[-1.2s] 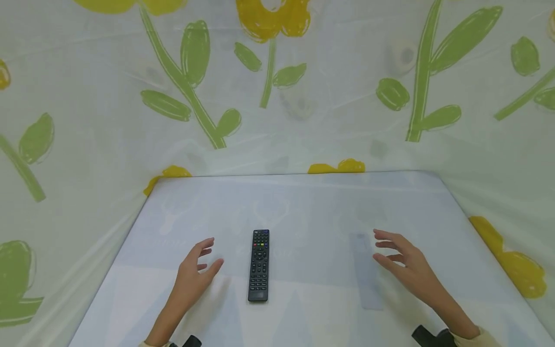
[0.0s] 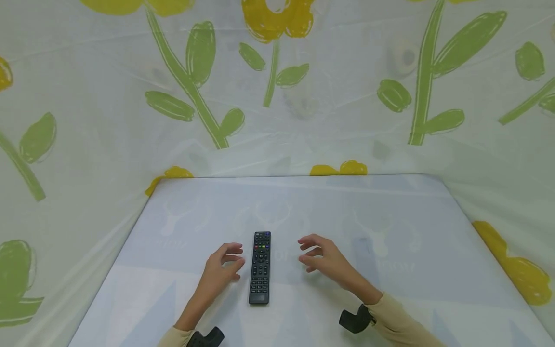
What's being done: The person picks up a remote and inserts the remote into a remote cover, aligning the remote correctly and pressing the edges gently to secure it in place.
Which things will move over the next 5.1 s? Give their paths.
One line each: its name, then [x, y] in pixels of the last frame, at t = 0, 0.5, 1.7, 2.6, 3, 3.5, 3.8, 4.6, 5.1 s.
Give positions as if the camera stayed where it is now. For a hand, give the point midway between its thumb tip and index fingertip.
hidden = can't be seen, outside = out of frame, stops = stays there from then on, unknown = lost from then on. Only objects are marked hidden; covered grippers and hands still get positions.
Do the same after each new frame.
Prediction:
black remote control: [260, 267] [260, 267] [267, 263] [284, 256] [289, 254] [301, 251] [308, 251] [334, 250] [348, 245]
left hand: [241, 254] [249, 255] [255, 259] [276, 256] [283, 254] [294, 252] [300, 252] [325, 248] [342, 241]
right hand: [297, 251] [274, 258] [269, 259] [286, 251] [292, 249] [306, 248] [313, 247] [339, 253] [351, 246]

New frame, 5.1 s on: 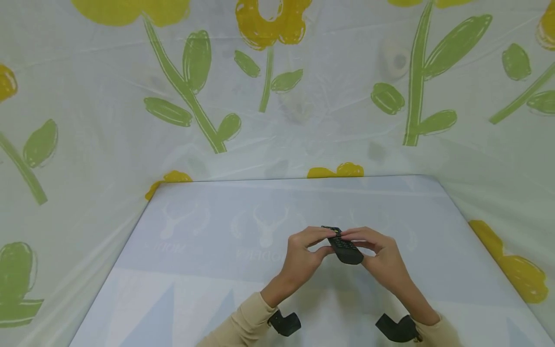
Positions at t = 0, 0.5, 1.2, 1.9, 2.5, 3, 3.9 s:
black remote control: [343, 245] [350, 235] [358, 224] [365, 223] [369, 221] [365, 222] [360, 222]
left hand: [336, 241] [342, 235] [354, 227] [359, 223] [365, 218] [361, 217] [354, 217]
right hand: [346, 246] [350, 241] [363, 229] [370, 224] [374, 217] [369, 217] [361, 223]

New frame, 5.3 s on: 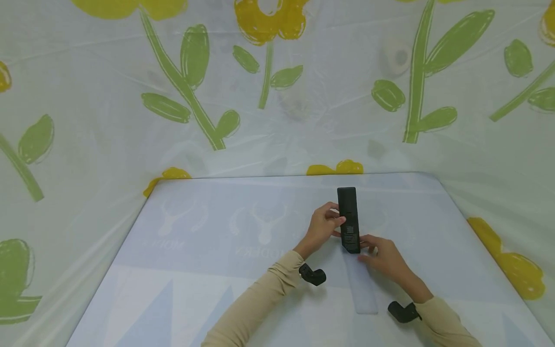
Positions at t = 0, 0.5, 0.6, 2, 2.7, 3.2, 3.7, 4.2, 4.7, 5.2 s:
translucent remote cover: [361, 277] [359, 278] [359, 278] [358, 281] [358, 277] [354, 274] [349, 272] [343, 272] stops
right hand: [356, 251] [360, 251] [360, 252] [354, 234] [362, 229] [362, 227] [361, 224] [358, 222] stops

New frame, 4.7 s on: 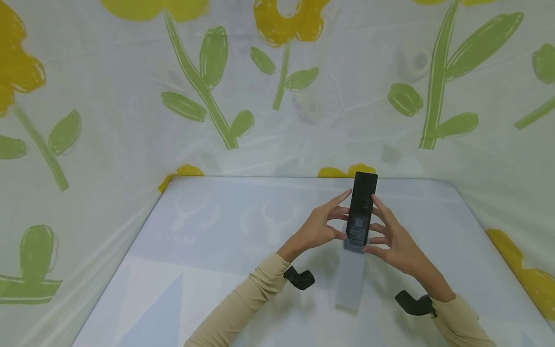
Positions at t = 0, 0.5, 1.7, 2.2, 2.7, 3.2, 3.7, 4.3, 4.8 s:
black remote control: [360, 213] [361, 214] [357, 213] [356, 213] [353, 213] [349, 210] [345, 210] stops
translucent remote cover: [350, 274] [352, 273] [351, 273] [350, 273] [347, 272] [341, 269] [339, 267] stops
left hand: [347, 215] [349, 215] [346, 214] [346, 214] [343, 213] [338, 210] [334, 209] stops
right hand: [368, 226] [369, 225] [366, 223] [364, 222] [362, 221] [358, 216] [354, 215] unknown

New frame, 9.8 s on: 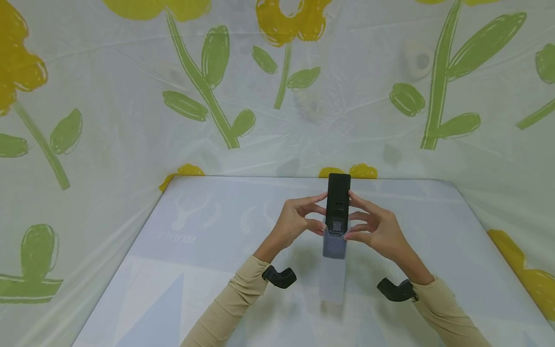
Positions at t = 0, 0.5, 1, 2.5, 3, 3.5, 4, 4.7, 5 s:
right hand: [346, 216] [349, 211] [347, 208] [344, 209] [346, 210] [345, 210] [340, 210] stops

